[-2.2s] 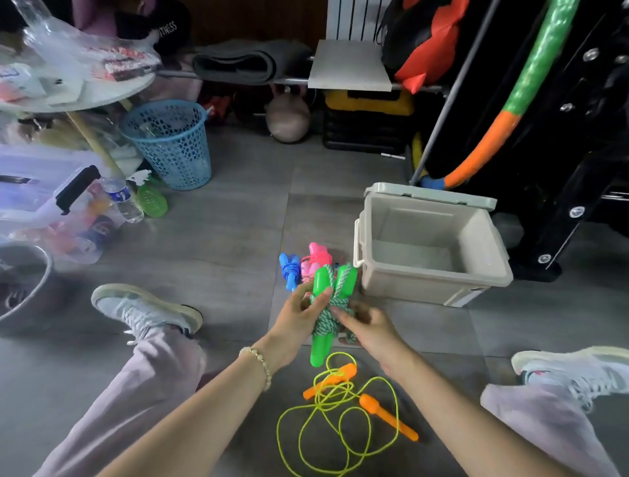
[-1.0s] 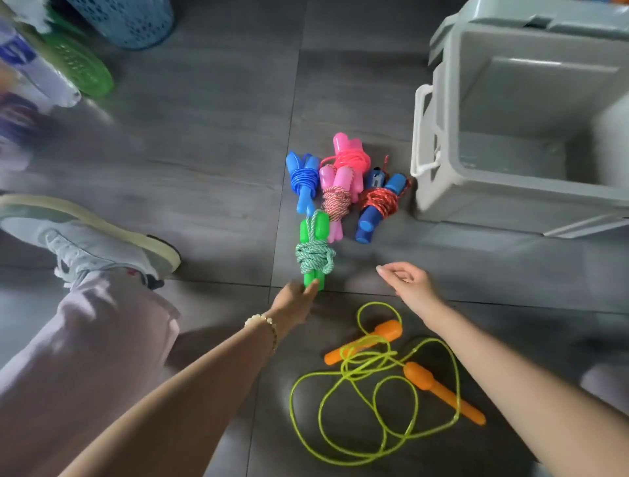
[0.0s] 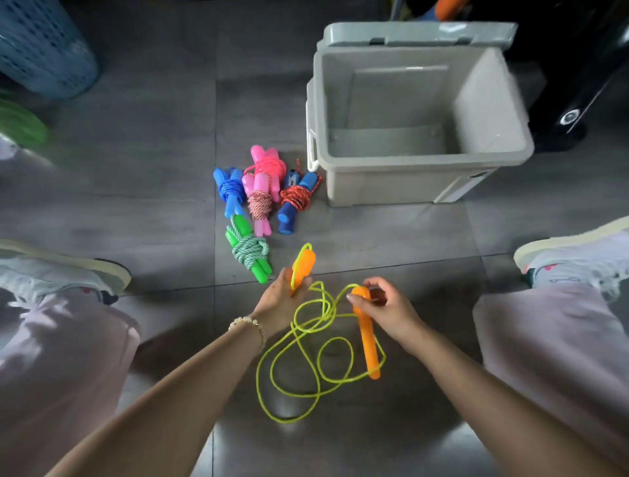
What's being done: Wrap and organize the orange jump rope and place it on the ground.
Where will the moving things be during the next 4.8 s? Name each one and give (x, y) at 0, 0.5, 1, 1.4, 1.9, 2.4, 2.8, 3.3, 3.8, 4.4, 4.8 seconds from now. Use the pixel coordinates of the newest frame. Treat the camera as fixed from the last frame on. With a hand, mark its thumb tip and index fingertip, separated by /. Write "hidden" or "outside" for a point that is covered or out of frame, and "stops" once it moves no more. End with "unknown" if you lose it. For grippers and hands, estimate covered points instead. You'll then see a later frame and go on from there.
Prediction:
orange jump rope with yellow cord: (326, 320) (361, 322) hidden hidden hidden hidden hidden hidden hidden hidden hidden
left hand: (309, 277)/(299, 283) (232, 196)/(211, 251) unknown
right hand: (347, 298)/(359, 288) (453, 254)/(471, 243) unknown

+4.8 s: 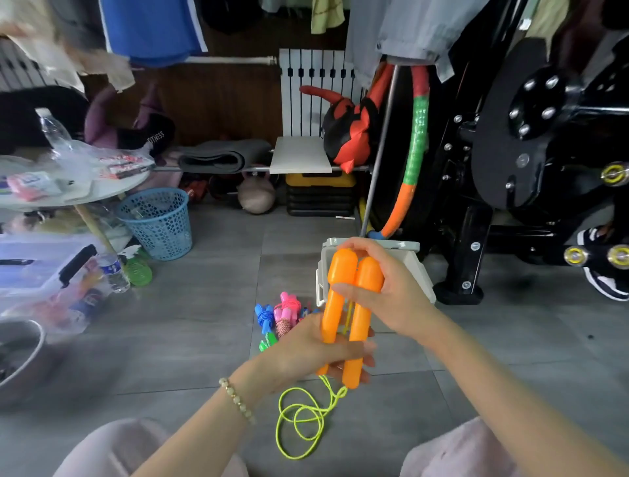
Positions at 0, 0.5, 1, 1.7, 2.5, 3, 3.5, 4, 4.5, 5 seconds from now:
orange jump rope with yellow cord: (348, 313) (333, 303) (330, 297) (293, 277) (321, 312) (330, 325) (313, 313) (302, 315) (307, 323) (299, 302)
left hand: (373, 342)/(373, 338) (354, 332)/(362, 328) (337, 313)/(344, 323) (300, 281)/(309, 296) (325, 326)/(300, 344) (342, 331)/(303, 349) (320, 304)/(295, 343) (313, 302)/(296, 348) (323, 314)/(303, 349) (306, 293)/(289, 337)
right hand: (332, 285)/(338, 245) (318, 274)/(329, 230) (319, 270)/(333, 226) (317, 320)/(311, 312) (319, 280)/(327, 281) (313, 297)/(331, 301) (357, 244)/(301, 275) (299, 333)/(286, 315) (283, 358)/(268, 329) (294, 315)/(290, 321)

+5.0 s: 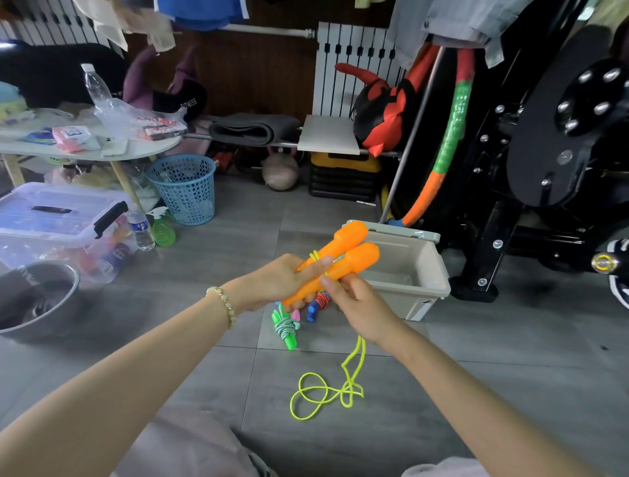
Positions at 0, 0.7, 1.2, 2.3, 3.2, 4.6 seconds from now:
orange jump rope with yellow cord: (327, 266) (316, 269) (319, 280) (333, 290) (313, 262) (313, 279)
left hand: (336, 258)/(315, 297) (325, 257)/(303, 293) (330, 274)/(299, 305) (345, 287)/(301, 291) (320, 252)/(293, 286) (321, 273)/(301, 284)
right hand: (321, 277)/(316, 283) (345, 285)/(334, 277) (322, 271)/(342, 274) (323, 268)/(353, 266) (340, 257)/(311, 257) (325, 279)/(333, 271)

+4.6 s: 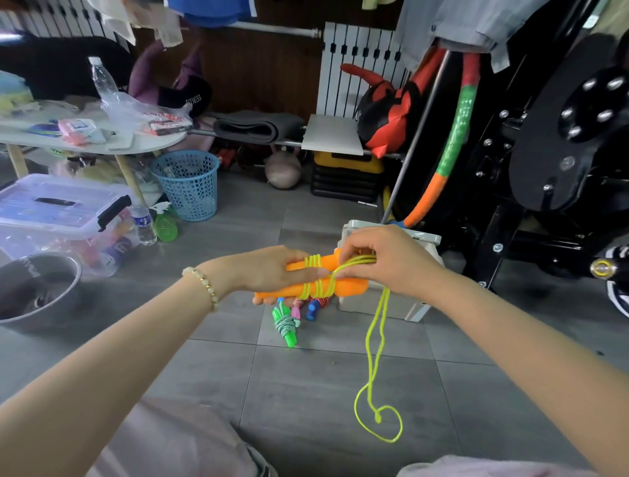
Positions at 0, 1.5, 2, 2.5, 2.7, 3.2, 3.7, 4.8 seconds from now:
orange jump rope with yellow cord: (319, 275) (325, 276) (317, 260) (306, 262) (313, 273) (326, 293) (322, 299) (306, 271)
left hand: (327, 270)/(306, 280) (339, 268)/(317, 291) (330, 249)/(324, 253) (314, 250)/(307, 258) (326, 266)/(314, 275) (339, 298)/(317, 293) (335, 297)/(322, 310) (311, 251)/(310, 263)
right hand: (331, 275)/(339, 267) (353, 256)/(322, 257) (329, 279)/(323, 272) (323, 270)/(330, 269) (335, 261)/(339, 260) (335, 286)/(338, 275) (345, 247)/(312, 268) (312, 286)/(315, 290)

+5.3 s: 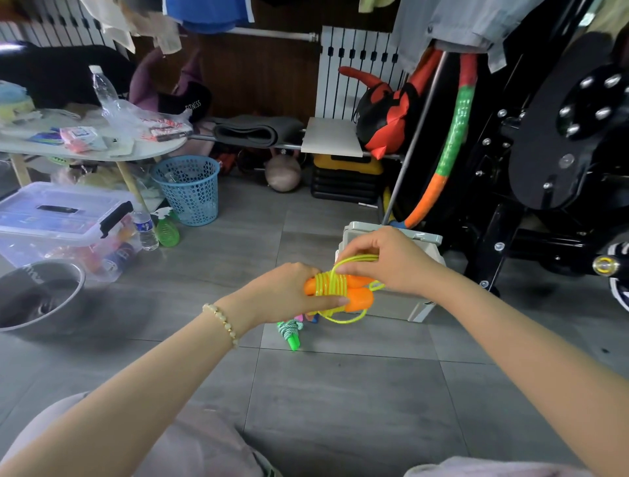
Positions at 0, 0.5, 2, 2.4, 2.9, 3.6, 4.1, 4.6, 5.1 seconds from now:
orange jump rope with yellow cord: (331, 292) (335, 311) (316, 277) (327, 282) (338, 306) (331, 297) (318, 269) (309, 277) (324, 305)
left hand: (347, 296)/(319, 301) (342, 320)/(328, 291) (319, 253)/(297, 282) (339, 298)/(324, 287) (348, 306)/(336, 297) (333, 287)/(344, 249) (315, 255)/(301, 277) (310, 262)/(293, 271) (339, 315)/(325, 293)
right hand: (334, 269)/(334, 268) (337, 297)/(339, 285) (315, 278)/(322, 281) (324, 274)/(333, 272) (326, 293)/(350, 292) (369, 247)/(328, 267) (321, 295)/(311, 290) (321, 284)/(326, 294) (331, 298)/(341, 290)

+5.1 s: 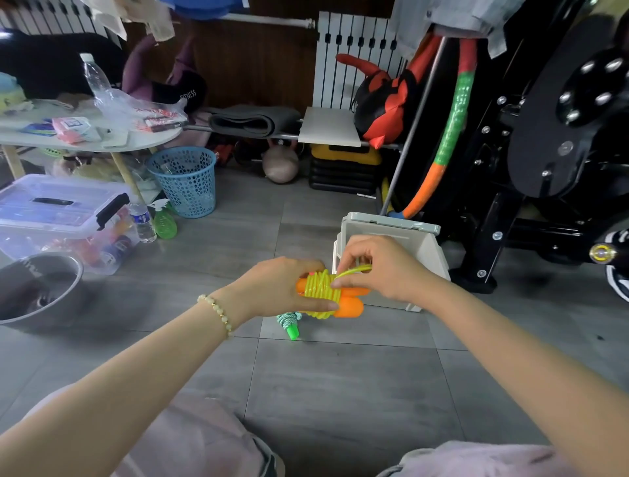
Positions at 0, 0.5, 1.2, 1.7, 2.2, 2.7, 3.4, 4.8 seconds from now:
orange jump rope with yellow cord: (321, 293) (328, 303) (314, 274) (314, 279) (315, 284) (309, 284) (310, 296) (314, 319)
left hand: (336, 303)/(322, 281) (347, 312)/(342, 280) (303, 245)/(330, 286) (302, 252)/(314, 258) (317, 269)/(321, 262) (316, 265)/(315, 269) (320, 277)/(314, 276) (322, 293)/(323, 293)
right hand: (328, 285)/(338, 277) (325, 272)/(336, 272) (338, 246)/(314, 276) (322, 273)/(337, 282) (334, 259)/(339, 270) (322, 279)/(326, 280) (324, 287)/(330, 287) (330, 294)/(328, 299)

